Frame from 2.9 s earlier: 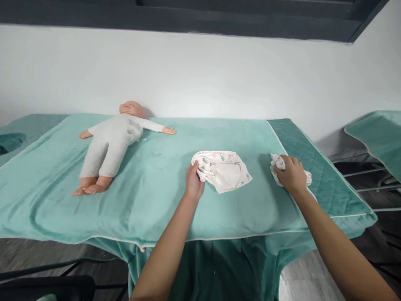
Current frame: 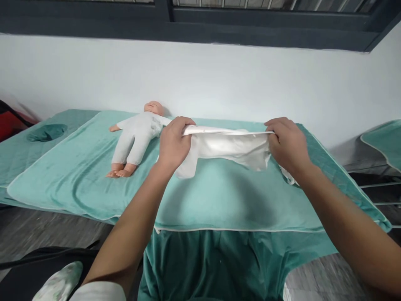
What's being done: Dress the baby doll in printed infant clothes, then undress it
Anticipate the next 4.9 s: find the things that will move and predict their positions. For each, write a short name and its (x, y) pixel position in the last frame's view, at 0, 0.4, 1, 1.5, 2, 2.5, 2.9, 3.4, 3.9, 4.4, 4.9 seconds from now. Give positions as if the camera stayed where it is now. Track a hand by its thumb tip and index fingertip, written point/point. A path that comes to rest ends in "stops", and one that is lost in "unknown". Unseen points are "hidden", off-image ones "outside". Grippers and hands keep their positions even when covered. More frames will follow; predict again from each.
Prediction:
white printed baby shirt: (226, 145) (217, 163) (224, 153) (226, 165) (214, 167) (217, 163) (217, 156) (216, 156) (216, 155) (215, 154) (211, 154)
left hand: (187, 132)/(196, 126) (208, 135)/(212, 130) (189, 141)/(193, 137) (193, 142)/(185, 147) (207, 159)/(207, 156) (207, 147)/(203, 142) (208, 142)/(202, 136) (208, 140)/(203, 136) (209, 144)/(202, 139) (208, 159)/(204, 152) (183, 156)/(179, 149)
right hand: (272, 134)/(263, 135) (216, 168)/(215, 144) (255, 143)/(246, 135) (265, 140)/(262, 140) (216, 159)/(217, 152) (225, 149)/(227, 143) (223, 140)/(227, 136) (222, 140)/(227, 138) (220, 143)/(224, 138) (221, 154)/(226, 146) (218, 170)/(221, 159)

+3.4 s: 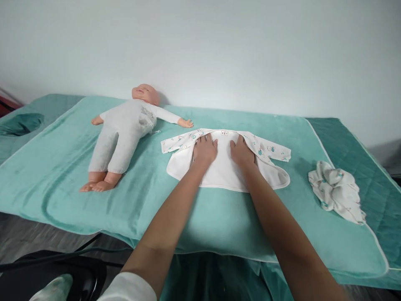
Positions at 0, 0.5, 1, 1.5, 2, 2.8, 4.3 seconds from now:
left hand: (215, 140)/(209, 134) (217, 147)/(208, 138) (214, 169)/(209, 157) (182, 163)/(178, 152) (172, 147)/(168, 138) (210, 181)/(211, 179) (195, 183)/(200, 173)
right hand: (233, 141)/(239, 137) (231, 146)/(236, 138) (231, 160)/(239, 149) (227, 185)/(232, 169) (196, 140)/(199, 137) (219, 144)/(221, 138) (203, 167)/(203, 152)

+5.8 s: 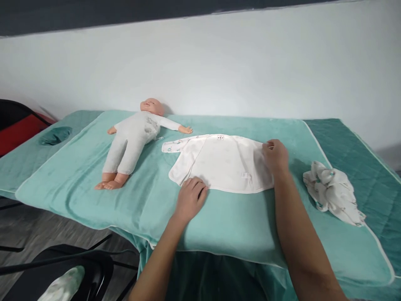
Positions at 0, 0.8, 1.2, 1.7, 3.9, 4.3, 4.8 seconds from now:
baby doll with white cloth body: (135, 130) (135, 130) (135, 130) (135, 130) (216, 150) (221, 157) (223, 156)
white printed baby shirt: (224, 164) (223, 164) (222, 163) (222, 163) (222, 163) (217, 165) (205, 168)
left hand: (207, 188)/(207, 190) (206, 188)/(206, 189) (206, 187)/(207, 189) (194, 190)/(197, 193) (198, 151)/(205, 152) (195, 154)/(201, 158) (190, 144)/(192, 148)
right hand: (266, 146)/(267, 144) (253, 150)/(250, 142) (235, 154)/(237, 143) (237, 173)/(240, 160) (221, 120)/(232, 108) (187, 143)/(191, 137) (190, 140)/(193, 135)

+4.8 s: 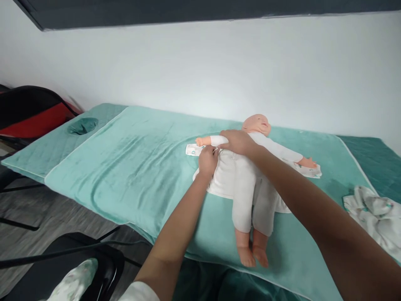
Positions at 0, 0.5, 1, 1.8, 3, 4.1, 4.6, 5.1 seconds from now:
baby doll with white cloth body: (256, 167) (260, 171) (260, 171) (260, 166) (260, 174) (243, 165) (242, 163) (238, 162)
white printed baby shirt: (228, 176) (226, 174) (226, 173) (227, 171) (256, 177) (266, 182) (269, 173) (281, 176)
left hand: (217, 150)/(218, 153) (208, 149)/(208, 147) (211, 147)/(211, 151) (216, 151)/(216, 151) (273, 152)/(268, 156) (282, 155)/(289, 152) (276, 150)/(281, 150) (273, 155)/(270, 154)
right hand: (219, 146)/(221, 141) (222, 148)/(227, 147) (225, 149)/(231, 148) (268, 144)/(267, 138) (267, 159)/(267, 145) (319, 166)/(313, 162) (310, 161)/(317, 166) (343, 155)/(345, 165)

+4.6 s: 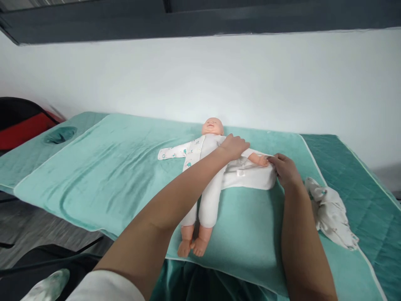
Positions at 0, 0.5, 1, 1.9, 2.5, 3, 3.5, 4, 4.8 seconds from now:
white printed baby shirt: (235, 172) (239, 173) (230, 171) (215, 161) (213, 165) (212, 159) (212, 159) (209, 165) (212, 163)
left hand: (238, 150)/(244, 150) (238, 154)/(235, 155) (244, 155)/(245, 153) (217, 132)/(217, 133) (209, 145)/(216, 137) (232, 194)/(235, 190) (229, 204)/(230, 208) (181, 193)/(185, 182) (186, 192)/(190, 183)
right hand: (267, 159)/(273, 163) (283, 151)/(289, 161) (247, 164)/(246, 153) (224, 179)/(225, 179) (259, 158)/(262, 159) (269, 157)/(272, 156) (272, 155)/(275, 154) (249, 161)/(248, 156) (233, 192)/(234, 183)

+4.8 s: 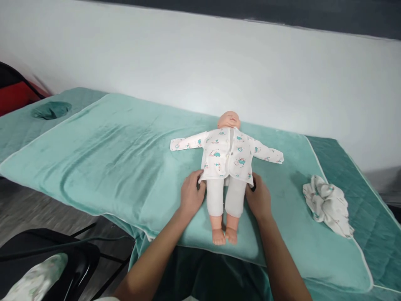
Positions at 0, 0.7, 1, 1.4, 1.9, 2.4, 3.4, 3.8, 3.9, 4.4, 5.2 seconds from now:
baby doll with white cloth body: (227, 156) (227, 156) (227, 156) (229, 153) (228, 147) stops
white printed baby shirt: (227, 155) (229, 155) (229, 155) (229, 154) (228, 147) (229, 147) (231, 151) (230, 145) stops
left hand: (201, 181)/(204, 173) (198, 185)/(201, 173) (202, 157)/(205, 157) (213, 142)/(218, 143) (201, 129)/(209, 130) (177, 133)/(180, 131) (212, 173)/(210, 162) (212, 158)/(212, 160) (205, 154)/(205, 159) (195, 158)/(189, 149) (199, 159)/(201, 151)
right hand: (246, 183)/(246, 176) (255, 187)/(259, 174) (259, 164)/(251, 162) (245, 148)/(239, 146) (258, 143)/(253, 139) (282, 156)/(284, 152) (318, 207)/(322, 200) (242, 174)/(241, 164) (242, 171)/(240, 164) (262, 168)/(271, 164) (253, 171)/(254, 170)

